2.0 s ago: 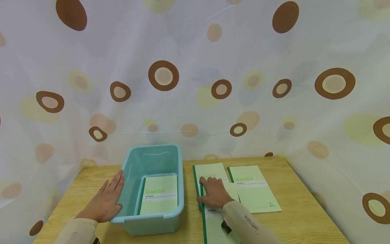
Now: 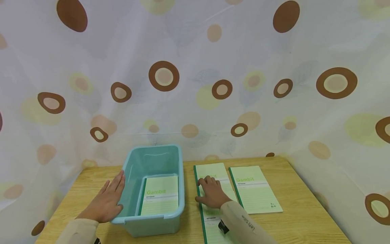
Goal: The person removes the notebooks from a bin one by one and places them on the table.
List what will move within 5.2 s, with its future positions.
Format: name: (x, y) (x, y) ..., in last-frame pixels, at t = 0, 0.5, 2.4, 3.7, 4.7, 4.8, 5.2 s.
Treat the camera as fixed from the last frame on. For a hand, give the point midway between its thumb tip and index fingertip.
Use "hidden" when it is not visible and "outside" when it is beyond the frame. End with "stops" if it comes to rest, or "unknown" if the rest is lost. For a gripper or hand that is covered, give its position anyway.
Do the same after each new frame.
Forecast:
right hand: (201, 188) (188, 163) (154, 188) (151, 179) (145, 174) stops

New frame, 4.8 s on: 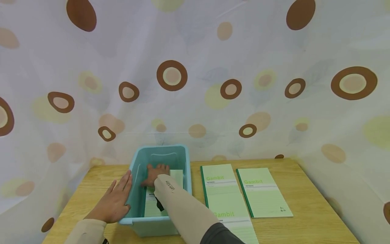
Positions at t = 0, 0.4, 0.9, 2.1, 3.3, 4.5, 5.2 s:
light green Gambit notebook: (164, 194) (164, 194) (163, 193) (161, 186) (181, 177) (280, 221) (286, 229)
right hand: (151, 174) (151, 175) (152, 173) (148, 157) (167, 134) (256, 183) (261, 194)

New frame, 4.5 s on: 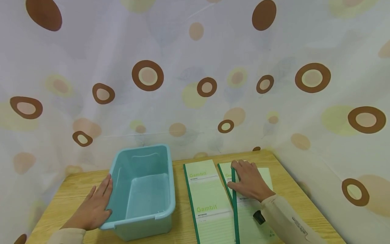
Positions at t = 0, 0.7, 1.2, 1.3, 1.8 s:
light green Gambit notebook: (256, 207) (263, 214) (259, 218) (258, 218) hidden
right hand: (234, 174) (240, 185) (236, 192) (235, 193) unknown

